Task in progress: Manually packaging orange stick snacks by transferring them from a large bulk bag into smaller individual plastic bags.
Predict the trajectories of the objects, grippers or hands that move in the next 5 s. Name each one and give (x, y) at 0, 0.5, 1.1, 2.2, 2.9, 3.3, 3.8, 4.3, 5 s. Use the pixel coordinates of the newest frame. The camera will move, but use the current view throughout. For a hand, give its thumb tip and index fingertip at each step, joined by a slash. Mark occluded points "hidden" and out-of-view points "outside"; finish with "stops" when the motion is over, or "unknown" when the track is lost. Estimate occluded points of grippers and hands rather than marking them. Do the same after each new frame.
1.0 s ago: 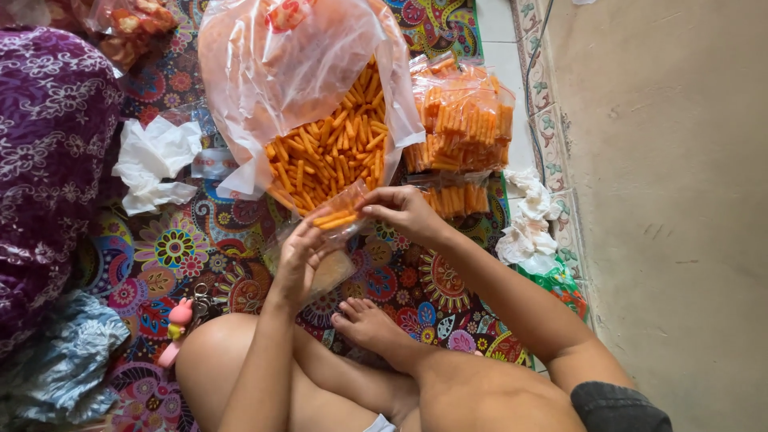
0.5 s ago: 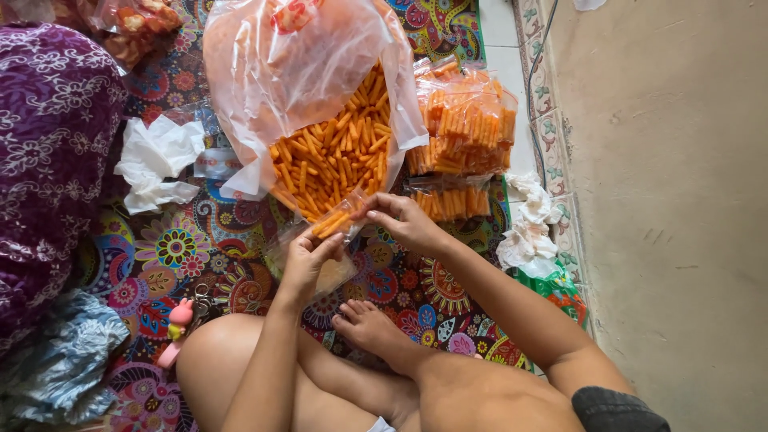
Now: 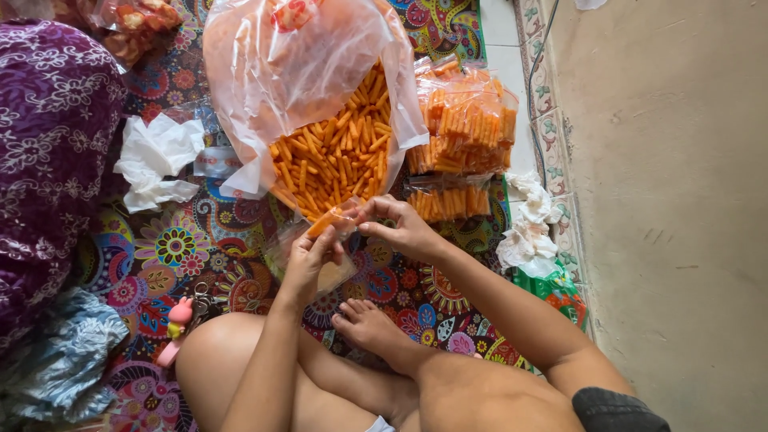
small clear plastic bag with snack sticks: (332, 222) (332, 229) (352, 251) (344, 241) (346, 246) (346, 248) (347, 263) (338, 255) (341, 260)
pair of orange snack sticks: hidden hidden hidden (345, 190) (342, 221) (353, 218) (352, 241) (341, 256) (344, 264)
left hand: (332, 229)/(340, 229) (325, 224)/(342, 211) (333, 220)/(373, 231) (310, 214)/(362, 208) (307, 215)/(357, 208) (312, 216)/(355, 207) (326, 226)/(355, 220) (320, 220)/(343, 204) (311, 216)/(365, 221)
right hand: (358, 228)/(356, 223) (352, 232)/(351, 227) (357, 187)/(355, 184) (345, 178)/(346, 168) (339, 208)/(339, 201) (349, 205)/(352, 200) (352, 224)/(347, 221) (338, 233)/(350, 241) (339, 209)/(335, 204)

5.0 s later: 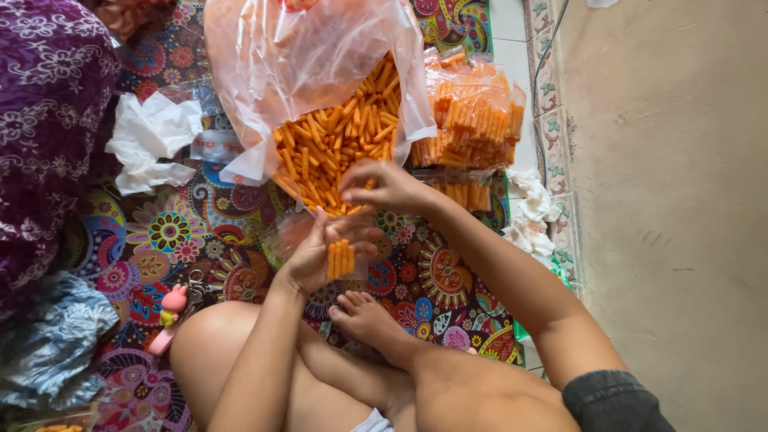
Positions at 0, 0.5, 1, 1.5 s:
left hand: (315, 206)/(369, 213) (303, 207)/(361, 225) (318, 205)/(372, 228) (318, 207)/(372, 228)
right hand: (344, 199)/(339, 194) (316, 191)/(319, 190) (362, 198)/(361, 195) (352, 198)/(347, 195)

